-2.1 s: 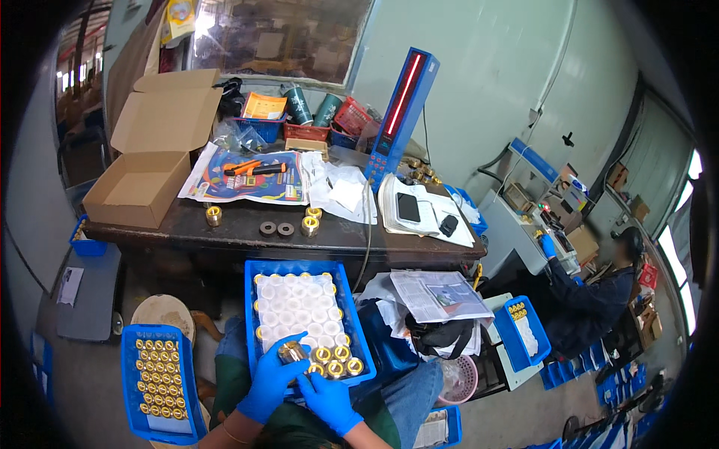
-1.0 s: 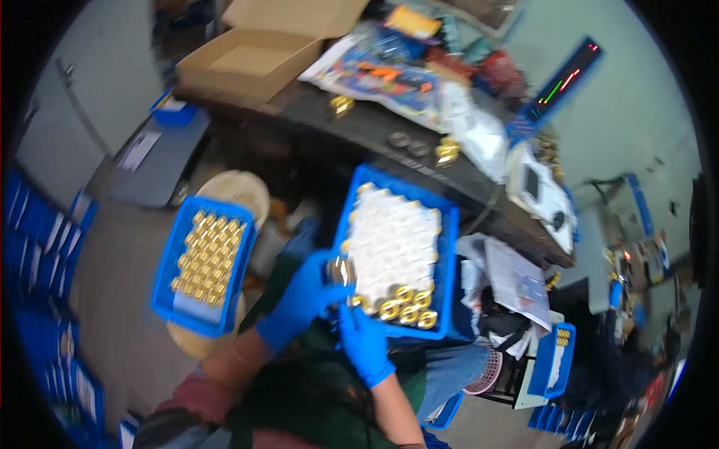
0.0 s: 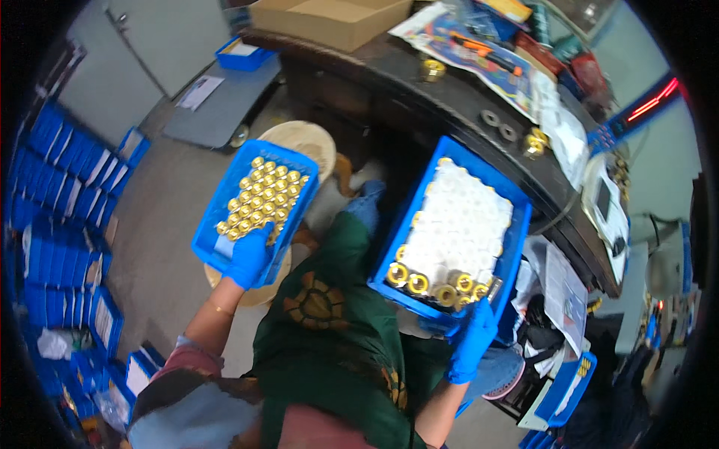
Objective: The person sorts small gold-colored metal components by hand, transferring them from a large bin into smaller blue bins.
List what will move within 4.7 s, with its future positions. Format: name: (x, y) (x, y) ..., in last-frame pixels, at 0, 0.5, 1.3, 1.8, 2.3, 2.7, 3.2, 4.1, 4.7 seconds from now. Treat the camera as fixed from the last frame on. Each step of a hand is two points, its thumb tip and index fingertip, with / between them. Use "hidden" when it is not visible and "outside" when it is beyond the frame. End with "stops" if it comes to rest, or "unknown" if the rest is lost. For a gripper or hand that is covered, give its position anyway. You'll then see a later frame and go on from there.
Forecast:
metal gauge probe with cable: (493, 291) (488, 301) (455, 284) (465, 294) (408, 274) (487, 283) (497, 296) (468, 294) (471, 292)
brass fitting: hidden hidden (472, 280) (480, 286) (408, 226) hidden hidden hidden (246, 257)
brass fitting: hidden hidden hidden hidden hidden hidden hidden (494, 274) (478, 279)
left hand: (275, 239)/(275, 224) (462, 282)/(478, 278) (467, 300)/(482, 268) (460, 303)/(476, 264) (404, 244)/(403, 212) (248, 240)/(249, 219) (266, 224)/(261, 210) (498, 273)/(502, 271) (472, 293)/(475, 271)
right hand: (483, 300)/(466, 311) (477, 312)/(457, 323) (439, 295)/(439, 304) (442, 298)/(440, 302) (402, 293)/(406, 299) (474, 293)/(458, 308) (484, 308)/(471, 320) (458, 308)/(441, 323) (448, 299)/(447, 302)

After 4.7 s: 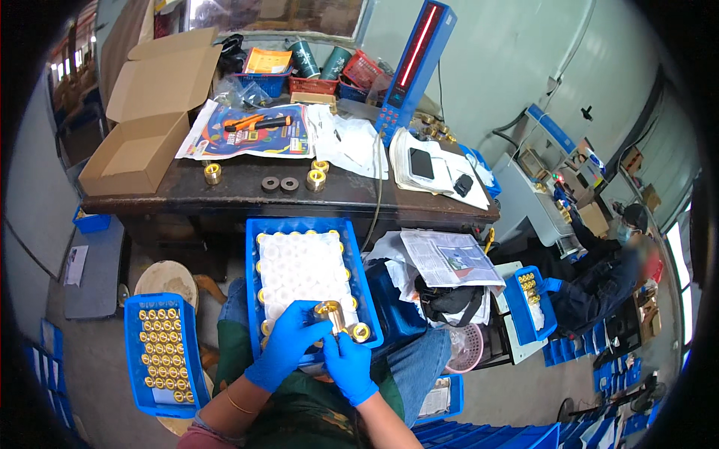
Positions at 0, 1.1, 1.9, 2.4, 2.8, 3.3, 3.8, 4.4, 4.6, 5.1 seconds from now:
metal gauge probe with cable: (337, 323) (347, 310) (345, 317) (317, 335) (311, 333) hidden hidden hidden hidden (319, 300)
brass fitting: (327, 312) (163, 371) hidden hidden hidden hidden hidden hidden hidden hidden
brass fitting: hidden (272, 346) (272, 346) (287, 327) (303, 322) (298, 326) (289, 328) hidden hidden hidden
left hand: (326, 326)/(323, 307) (169, 374)/(160, 360) (261, 340)/(270, 319) (294, 337)/(307, 311) (319, 341)/(321, 314) (316, 337)/(313, 308) (300, 340)/(284, 302) (153, 386)/(144, 372) (151, 375)/(152, 371) (151, 354)/(145, 338)
right hand: (320, 340)/(325, 342) (349, 322)/(347, 338) (343, 333)/(342, 347) (318, 351)/(318, 362) (305, 347)/(302, 359) (299, 352)/(304, 352) (297, 353)/(293, 354) (361, 311)/(359, 328) (370, 313)/(365, 329) (322, 318)/(328, 320)

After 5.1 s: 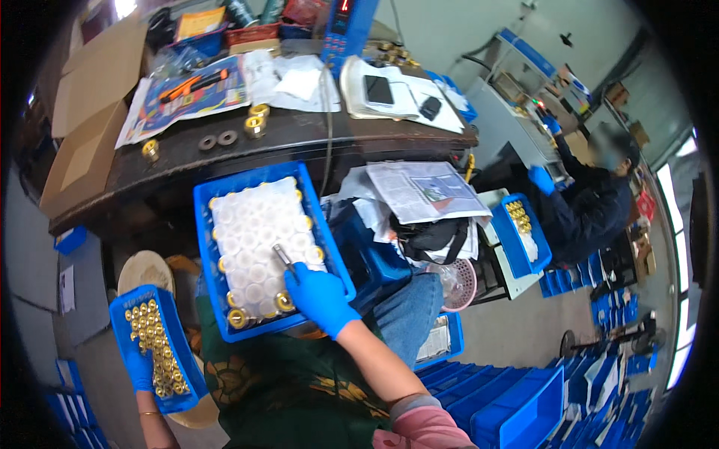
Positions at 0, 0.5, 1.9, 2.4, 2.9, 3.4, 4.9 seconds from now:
metal gauge probe with cable: (282, 257) (282, 274) (282, 274) (282, 274) (282, 274) (282, 274) (303, 241)
white liner sheet: hidden (367, 189) (385, 181) (218, 228) (178, 350) (178, 356) (156, 347)
left hand: (146, 350)/(137, 336) (255, 245)/(256, 220) (356, 193)/(364, 184) (159, 254)/(158, 242) (162, 368)/(152, 366) (156, 365)/(152, 362) (297, 307)/(304, 287)
right hand: (289, 276)/(297, 276) (393, 225)/(411, 198) (448, 212)/(439, 207) (414, 230)/(410, 216) (316, 263)/(306, 256) (323, 263)/(312, 258) (321, 263)/(328, 263)

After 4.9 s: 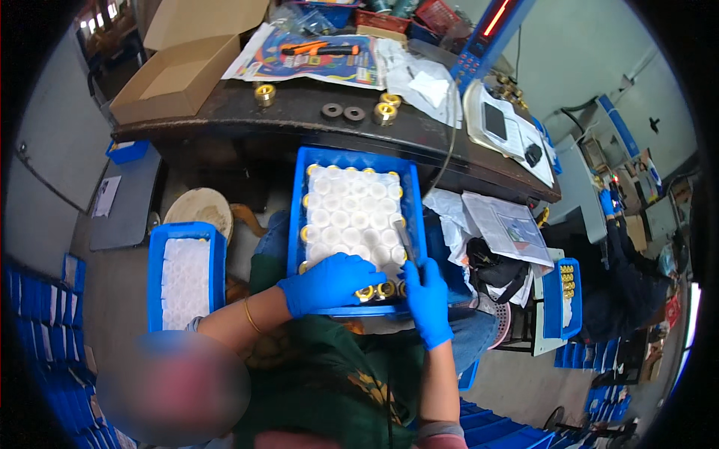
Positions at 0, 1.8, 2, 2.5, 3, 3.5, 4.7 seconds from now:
metal gauge probe with cable: (403, 238) (336, 286) (383, 259) (400, 257) (410, 262) (349, 286) hidden
brass fitting: (364, 292) (322, 254) (218, 208) (212, 243) stops
brass fitting: (311, 290) (311, 290) (311, 290) (311, 290) (311, 290) (353, 246) (347, 269)
left hand: (370, 298)/(382, 281) (328, 268)/(315, 231) (232, 221)/(216, 199) (219, 243)/(210, 239) (301, 262)/(304, 244) (349, 264)/(360, 232) (352, 288)/(346, 239)
right hand: (410, 264)/(413, 265) (330, 296)/(337, 296) (372, 281)/(374, 289) (400, 272)/(390, 289) (400, 278)/(391, 292) (350, 308)/(347, 313) (342, 296)/(345, 299)

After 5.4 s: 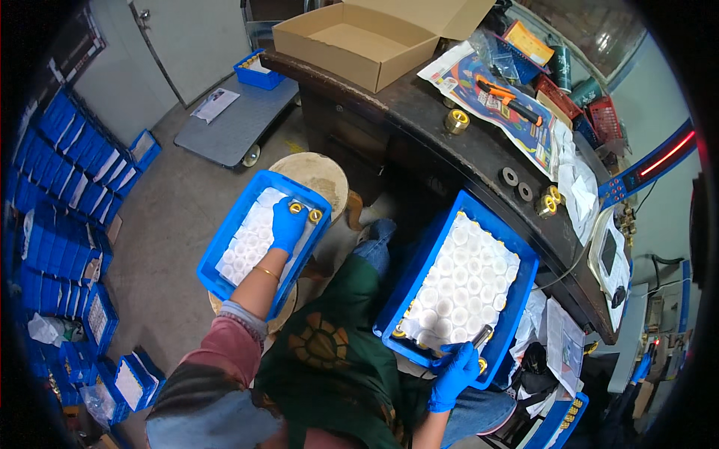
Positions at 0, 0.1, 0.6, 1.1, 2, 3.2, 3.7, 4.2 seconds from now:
metal gauge probe with cable: (482, 338) (483, 339) (490, 344) (478, 372) (464, 343) (485, 330) stops
brass fitting: hidden hidden hidden (464, 361) (475, 338) (298, 201) (288, 200) hidden
left hand: (306, 209)/(295, 200) (307, 211)/(295, 202) (386, 235)/(391, 212) (454, 368)/(466, 354) (462, 352)/(468, 327) (305, 205)/(296, 193) (291, 201)/(283, 195) (317, 212)/(304, 207)
right hand: (470, 344)/(449, 353) (471, 345)/(450, 354) (477, 351)/(452, 356) (463, 379)/(441, 381) (439, 350)/(441, 353) (474, 338)/(455, 347) stops

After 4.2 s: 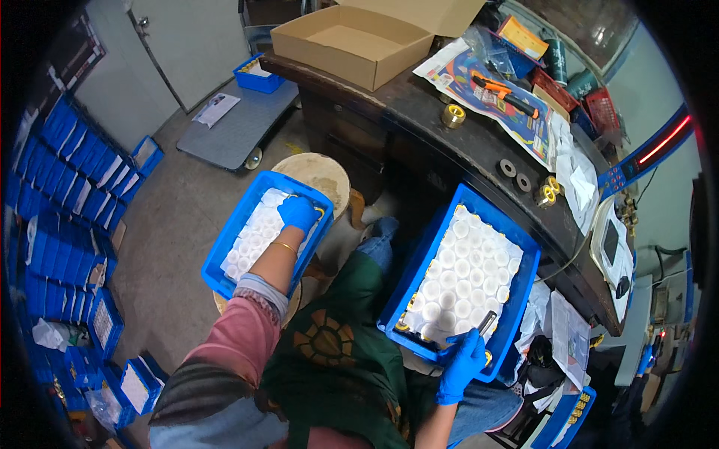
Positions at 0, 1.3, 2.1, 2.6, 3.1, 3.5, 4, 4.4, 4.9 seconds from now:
metal gauge probe with cable: (486, 323) (489, 326) (447, 347) (468, 360) (461, 355) (464, 355) (469, 355) (442, 326) (495, 333)
brass fitting: (488, 358) (488, 358) (488, 358) (500, 343) (483, 342) (480, 352) (487, 349) (462, 303) (273, 194)
left hand: (319, 212)/(307, 208) (318, 214)/(309, 210) (442, 296)/(464, 266) (494, 349)/(510, 328) (484, 354)/(496, 336) (475, 369)/(485, 349) (474, 366)/(492, 324) (451, 313)/(460, 280) (290, 192)/(281, 187)
right hand: (472, 333)/(456, 343) (475, 334)/(458, 345) (430, 356)/(424, 359) (460, 371)/(440, 380) (455, 358)/(445, 360) (449, 369)/(432, 378) (448, 358)/(443, 354) (436, 338)/(432, 343) (486, 341)/(467, 352)

